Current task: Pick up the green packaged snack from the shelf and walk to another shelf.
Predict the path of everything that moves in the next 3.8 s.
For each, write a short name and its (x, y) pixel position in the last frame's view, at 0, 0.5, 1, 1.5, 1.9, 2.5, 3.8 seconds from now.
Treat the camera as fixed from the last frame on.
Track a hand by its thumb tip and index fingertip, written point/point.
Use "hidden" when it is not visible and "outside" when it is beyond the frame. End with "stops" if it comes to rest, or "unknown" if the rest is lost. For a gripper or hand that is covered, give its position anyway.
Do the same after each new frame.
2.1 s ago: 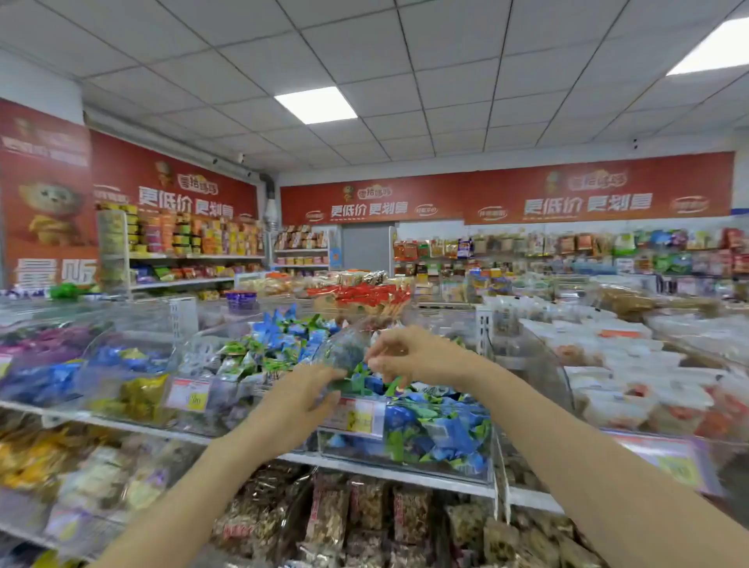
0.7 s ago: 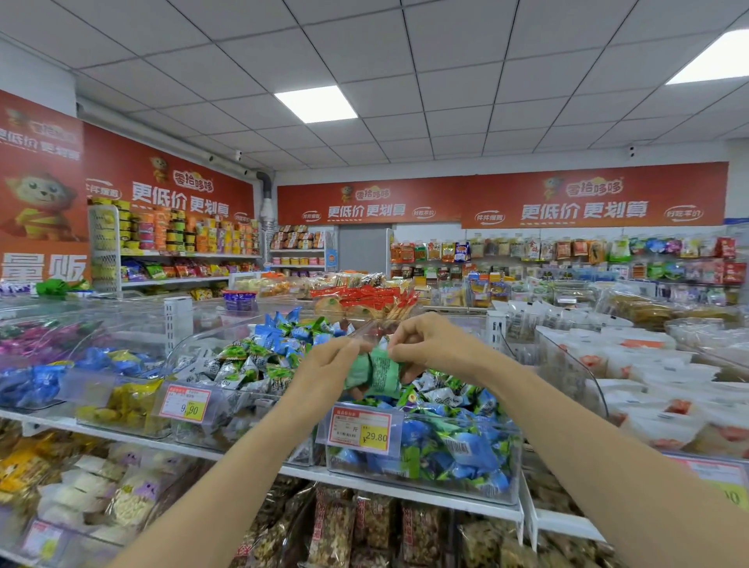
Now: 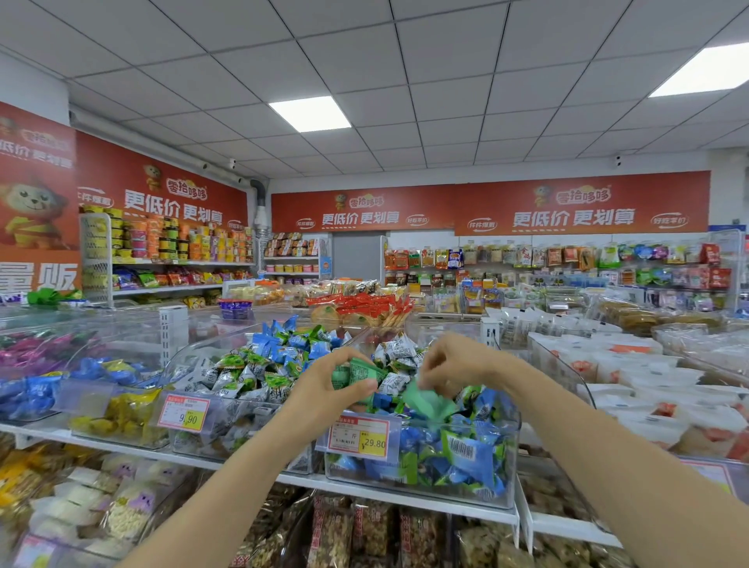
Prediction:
bunch of green snack packets: (357, 376) (353, 364) (338, 368) (334, 371) (334, 369) (337, 366) outside
green snack packet: hidden hidden hidden hidden (377, 374) (360, 493) (360, 493)
left hand: (379, 378)/(378, 371) (372, 360)/(360, 347) (350, 361)/(332, 343) (346, 365)/(327, 347) (346, 361)/(327, 344) (355, 360)/(337, 350) outside
right hand: (420, 385)/(425, 390) (374, 349)/(378, 352) (368, 409)/(365, 413) (365, 405)/(361, 410) (375, 358)/(381, 364) (362, 359)/(351, 368) outside

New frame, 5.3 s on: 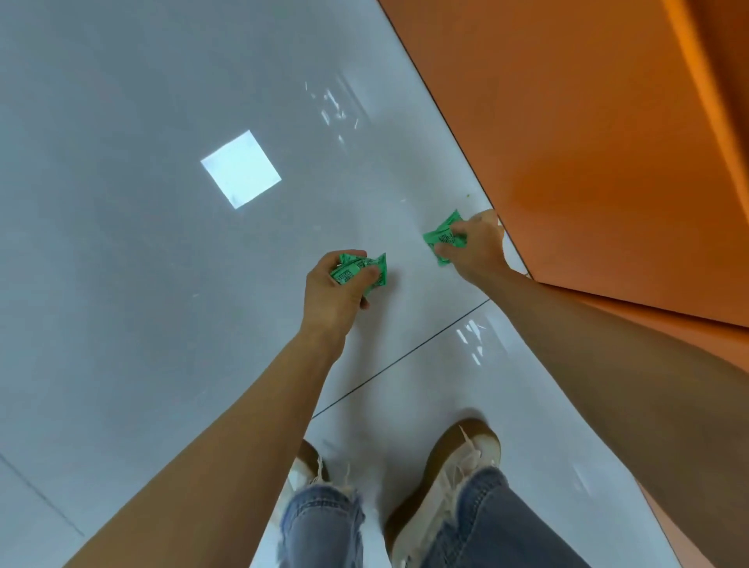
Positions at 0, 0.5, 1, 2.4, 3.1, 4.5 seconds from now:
bunch of green snack packets: (359, 271) (315, 293) hidden hidden hidden hidden
green snack packet: (446, 238) (384, 273) hidden hidden hidden hidden
green snack packet: (449, 241) (386, 281) hidden hidden hidden hidden
left hand: (375, 272)/(367, 258) (335, 288)/(323, 276) unknown
right hand: (438, 246)/(452, 230) (370, 278)/(396, 294) unknown

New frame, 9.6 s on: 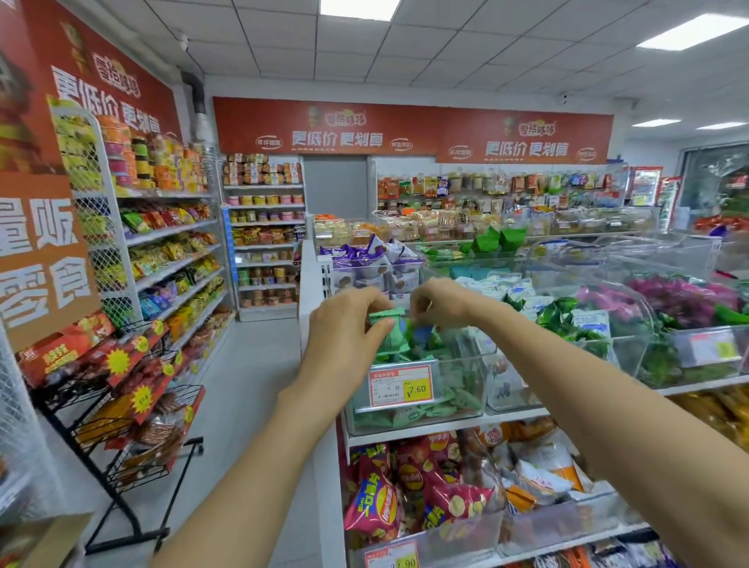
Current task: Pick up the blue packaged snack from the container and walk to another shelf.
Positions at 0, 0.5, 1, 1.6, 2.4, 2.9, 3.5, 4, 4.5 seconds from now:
bunch of blue snack packets: (419, 334) (408, 299) (403, 283) (352, 263) (344, 264) (336, 263) (339, 251) (349, 253) (349, 254)
blue and green snack packet: hidden hidden (378, 346) (378, 346) (372, 322) (379, 314) (382, 244) (383, 259) (369, 255)
left hand: (393, 314)/(394, 308) (408, 293)/(379, 267) (375, 266)/(392, 262) (365, 243)/(349, 277) (356, 247)/(353, 270) (349, 247)/(349, 265) (340, 230)/(326, 220) (367, 237)/(334, 234) (365, 235)/(353, 233)
right hand: (412, 319)/(415, 319) (418, 294)/(427, 300) (419, 260)/(423, 268) (387, 322)/(388, 325) (372, 336)/(378, 328) (373, 322)/(371, 302) (378, 242)/(369, 231) (359, 259)/(349, 243) (371, 248)/(376, 239)

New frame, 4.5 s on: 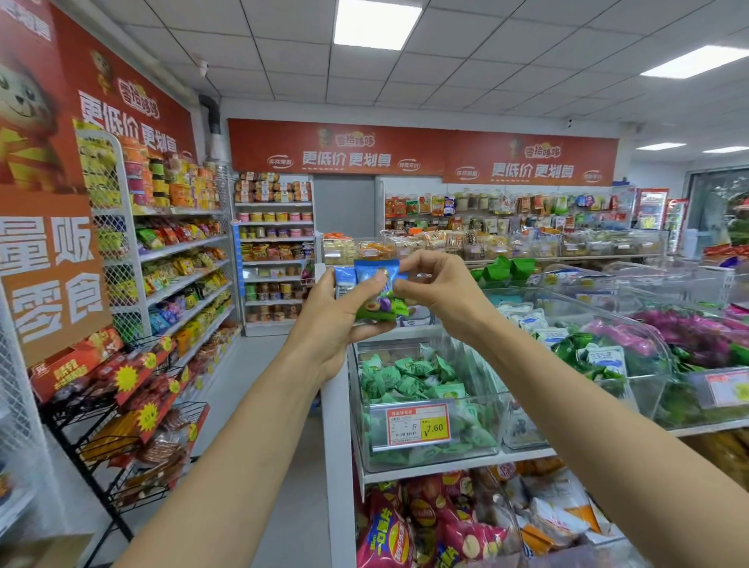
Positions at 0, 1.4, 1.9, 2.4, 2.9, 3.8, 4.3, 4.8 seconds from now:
bunch of blue snack packets: (369, 292) (346, 297) (348, 297) (359, 301) (396, 311) (489, 483) outside outside
blue and green snack packet: (390, 295) (366, 299) (367, 300) (380, 305) (427, 315) (539, 517) outside outside
left hand: (386, 275)/(372, 270) (374, 298)/(356, 280) (374, 299)/(356, 280) (386, 301)/(367, 284) (428, 304)/(414, 294) (506, 476)/(516, 463) outside outside
right hand: (390, 286)/(395, 278) (395, 386)/(393, 377) (408, 353)/(399, 343) (422, 350)/(425, 349) (425, 310)/(412, 288) (533, 500)/(523, 480) outside outside

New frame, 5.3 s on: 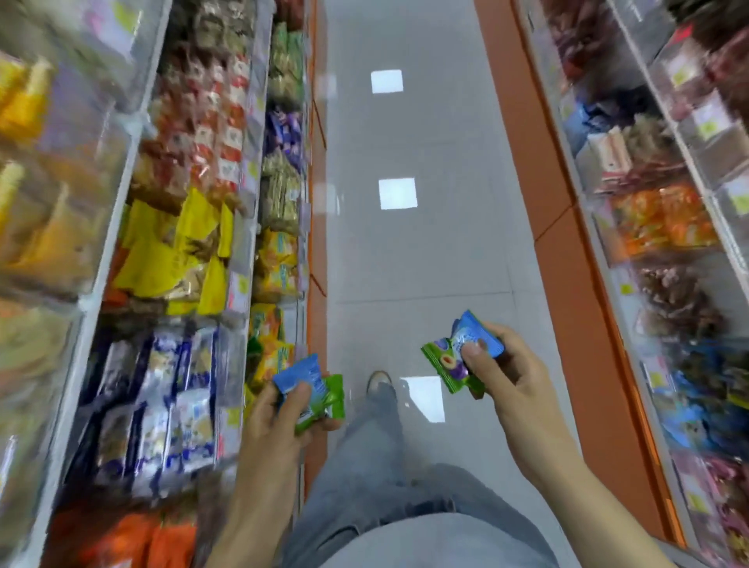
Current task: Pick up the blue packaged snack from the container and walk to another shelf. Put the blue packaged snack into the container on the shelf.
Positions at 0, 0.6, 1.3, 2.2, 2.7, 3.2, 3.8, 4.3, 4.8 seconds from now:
bunch of blue snack packets: (309, 394) (342, 57) outside outside outside outside hidden hidden hidden
blue and green snack packet: (462, 354) (465, 88) outside outside outside outside outside stops
left hand: (310, 384)/(312, 367) (342, 53)/(345, 48) outside outside outside outside outside outside outside
right hand: (466, 346)/(456, 329) (464, 62)/(461, 57) outside outside unknown

